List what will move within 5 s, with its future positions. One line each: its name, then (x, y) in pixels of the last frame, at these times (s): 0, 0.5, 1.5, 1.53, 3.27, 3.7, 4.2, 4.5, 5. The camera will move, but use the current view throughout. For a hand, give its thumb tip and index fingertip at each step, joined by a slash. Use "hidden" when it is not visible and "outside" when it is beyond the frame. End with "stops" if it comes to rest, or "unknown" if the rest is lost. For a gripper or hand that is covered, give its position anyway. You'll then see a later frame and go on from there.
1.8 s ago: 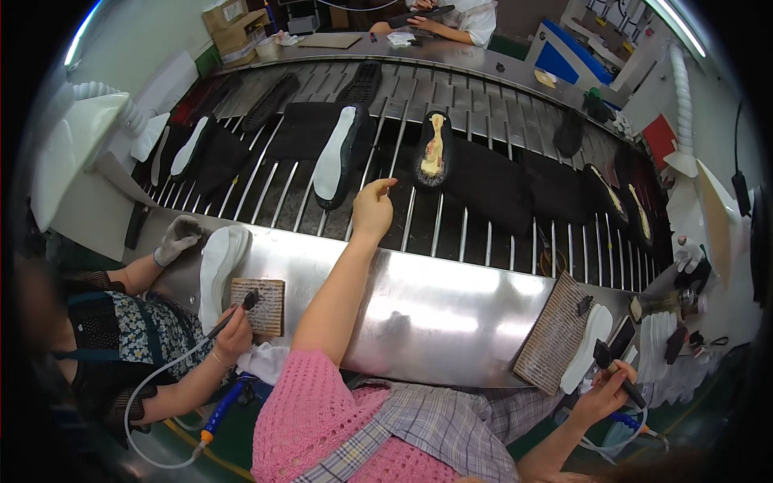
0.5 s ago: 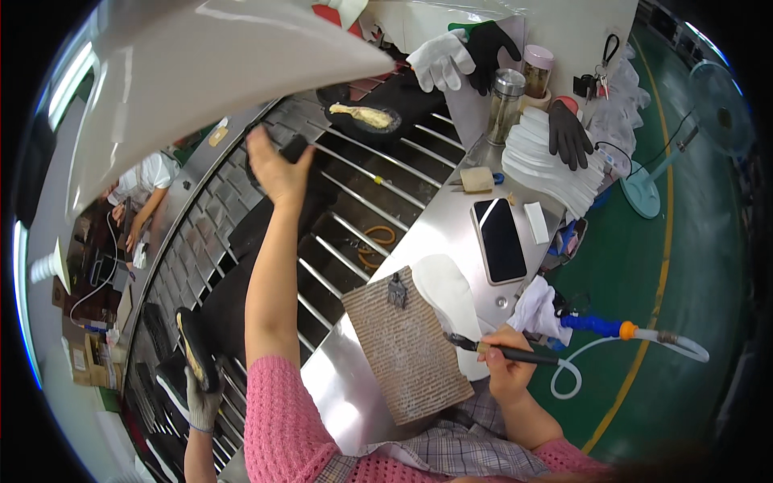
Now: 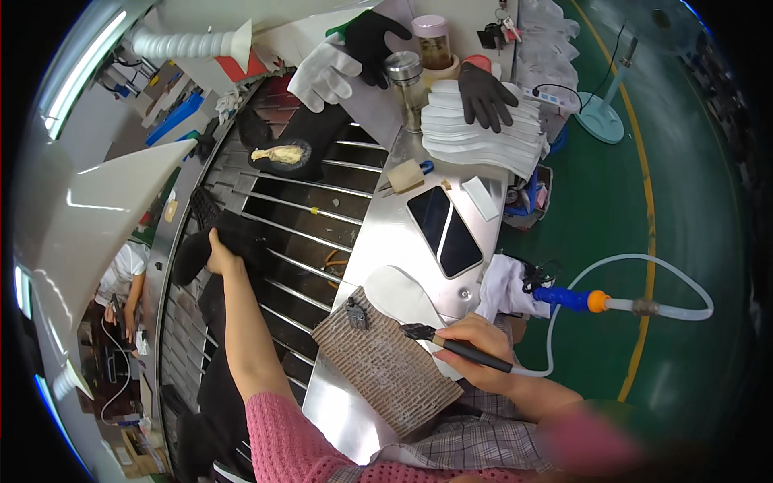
tall black suede boot: (227, 245) (205, 425) (365, 398) stops
black-handled glue brush with hose: (457, 347) (442, 389) outside outside (366, 398) (373, 418) (383, 419) (383, 423) (381, 408)
left hand: (212, 226)/(217, 238) (215, 437)/(192, 439) (367, 436)/(355, 420) (369, 435)/(355, 420) (377, 447)/(353, 448) stops
right hand: (440, 351)/(445, 333) (422, 397)/(426, 387) outside outside (355, 403)/(358, 394) (367, 428)/(362, 416) (375, 428)/(369, 418) (377, 433)/(372, 424) (374, 422)/(374, 411)

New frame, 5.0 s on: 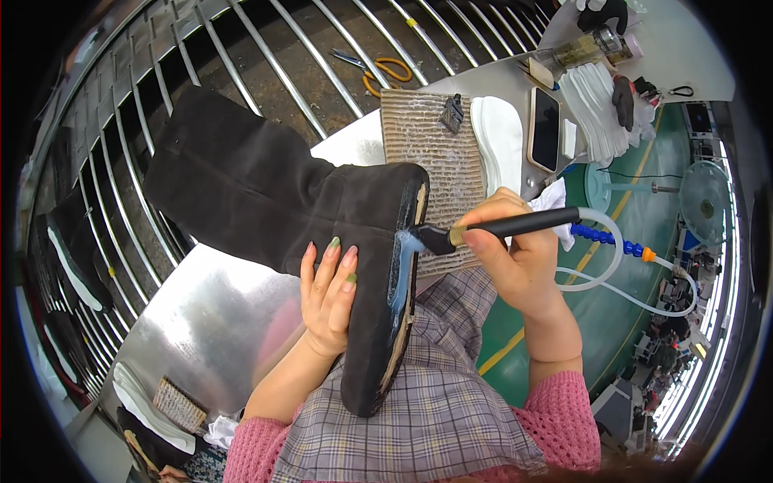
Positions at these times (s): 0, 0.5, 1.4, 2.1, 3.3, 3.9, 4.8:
tall black suede boot: (335, 217) (337, 218) (341, 211) (347, 213) (356, 204) (356, 201) (363, 190)
black-handled glue brush with hose: (493, 228) (487, 312) (475, 334) (502, 306) (530, 303) (531, 339) (511, 367)
left hand: (363, 287)/(351, 277) (356, 278)/(353, 274) (385, 268)/(345, 249) (375, 261)/(374, 248) (386, 250)/(388, 220) (393, 245)/(388, 210) (399, 231)/(380, 183)
right hand: (455, 246)/(464, 229) (448, 321)/(458, 292) (438, 351)/(452, 315) (462, 316)/(476, 295) (493, 311)/(505, 290) (490, 364)/(505, 324) (476, 368)/(495, 334)

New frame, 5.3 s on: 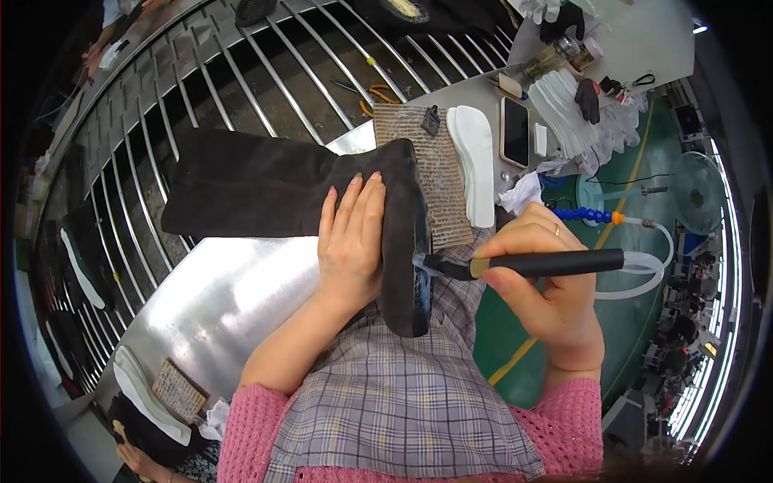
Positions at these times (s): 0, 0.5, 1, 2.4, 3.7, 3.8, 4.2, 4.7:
tall black suede boot: (356, 191) (368, 187) (373, 182) (355, 99) (347, 132) (347, 122) (352, 91) (340, 112)
black-handled glue brush with hose: (517, 266) (535, 268) (551, 269) (541, 88) (524, 116) (522, 86) (516, 61) (533, 91)
left hand: (380, 230)/(377, 181) (396, 214)/(378, 162) (404, 193)/(394, 142) (409, 134)/(409, 99) (419, 165)/(419, 130) (411, 159)/(415, 120) (407, 139)/(403, 101) (396, 132)/(349, 106)
right hand: (475, 281)/(488, 257) (486, 301)/(504, 256) (503, 277)/(518, 240) (510, 92)/(504, 75) (507, 116)/(491, 111) (505, 93)/(488, 91) (496, 69)/(483, 68) (539, 86)/(525, 85)

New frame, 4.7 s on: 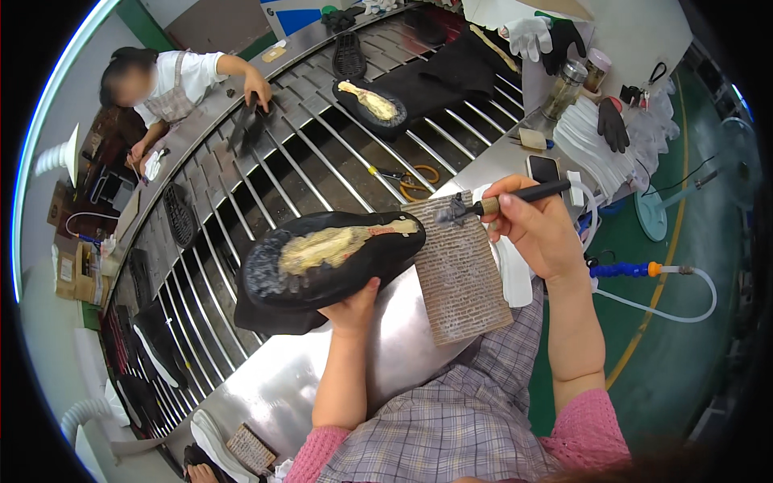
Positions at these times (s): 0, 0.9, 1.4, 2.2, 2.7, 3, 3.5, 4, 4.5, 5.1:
tall black suede boot: (324, 266) (376, 332) (385, 335) (403, 331) (399, 331) (406, 330) (415, 332) (418, 323) (422, 315) (427, 310)
black-handled glue brush with hose: (505, 200) (462, 319) (495, 265) (523, 297) (512, 297) (528, 291) (530, 301) (535, 335) (543, 330) (549, 346)
left hand: (377, 274)/(335, 252) (370, 317)/(399, 295) (403, 333)/(407, 295) (425, 340)/(412, 300) (392, 297)/(423, 286) (406, 297)/(428, 282) (428, 298)/(441, 282) (420, 278)/(435, 279) (410, 263)/(426, 277) (404, 251)/(433, 252)
right hand: (509, 193)/(495, 195) (431, 332)/(451, 297) (479, 280)/(479, 266) (486, 306)/(497, 286) (483, 307)/(492, 279) (494, 307)/(506, 280) (490, 321)/(508, 285) (499, 346)/(515, 318) (516, 336)/(522, 312) (519, 355)/(528, 326)

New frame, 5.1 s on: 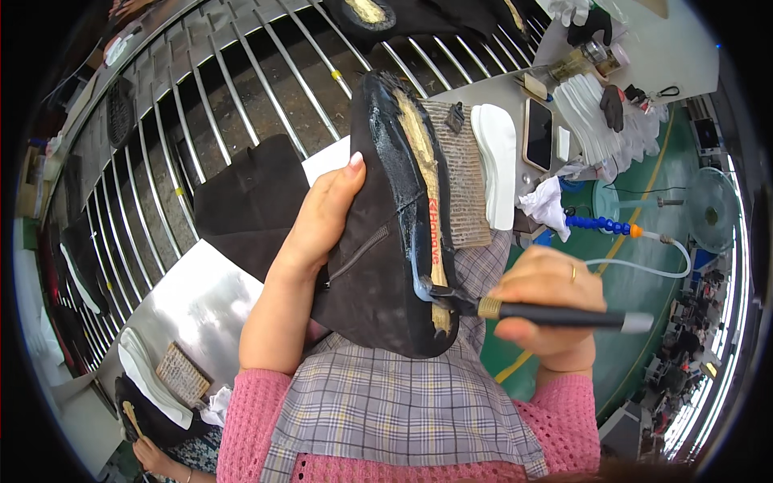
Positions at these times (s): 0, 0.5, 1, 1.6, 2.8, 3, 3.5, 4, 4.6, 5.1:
tall black suede boot: (368, 235) (383, 234) (385, 226) (376, 218) (343, 191) (335, 206) (330, 215) (336, 211) (357, 177) (366, 189)
black-handled glue brush with hose: (522, 313) (537, 247) (542, 257) (527, 245) (484, 145) (485, 128) (439, 90) (439, 63) (500, 186) (549, 105)
left hand: (353, 158)/(387, 168) (385, 163)/(387, 202) (375, 153)/(405, 162) (365, 140)/(400, 151) (346, 120)/(412, 138) (338, 121)/(408, 139) (323, 138)/(402, 145) (318, 137)/(400, 138) (319, 108)/(394, 101) (325, 141)/(391, 136)
right hand: (481, 315)/(500, 281) (499, 256)/(512, 236) (502, 280)/(513, 258) (487, 278)/(497, 257) (469, 200)/(465, 187) (472, 188)/(468, 179) (449, 157)/(444, 153) (444, 127)/(443, 139) (468, 178)/(467, 168) (515, 103)/(518, 96)

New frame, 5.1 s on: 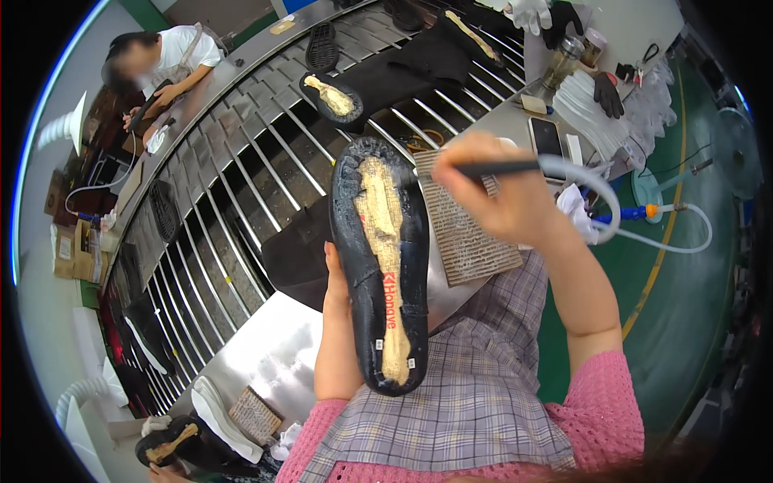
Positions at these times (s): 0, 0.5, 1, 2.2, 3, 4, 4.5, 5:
tall black suede boot: (368, 268) (399, 266) (397, 246) (371, 237) (398, 246) (402, 237) (327, 206) (105, 250)
black-handled glue brush with hose: (477, 169) (478, 114) (500, 296) (550, 158) (489, 173) (508, 214) (634, 255) (607, 197)
white insole pad: (505, 180) (505, 180) (505, 180) (505, 180) (426, 257) (434, 223) (285, 153) (47, 340)
left hand: (324, 238)/(384, 216) (361, 245)/(419, 226) (358, 195)/(402, 186) (323, 213)/(374, 188) (364, 227)/(422, 202) (365, 216)/(418, 197) (232, 199)/(271, 149) (92, 264)/(70, 256)
right hand: (442, 183)/(445, 174) (443, 127)/(446, 127) (473, 304)/(472, 288) (543, 155)/(543, 155) (487, 162)/(471, 180) (472, 222)/(480, 208) (606, 272)/(607, 240) (601, 194)/(590, 186)

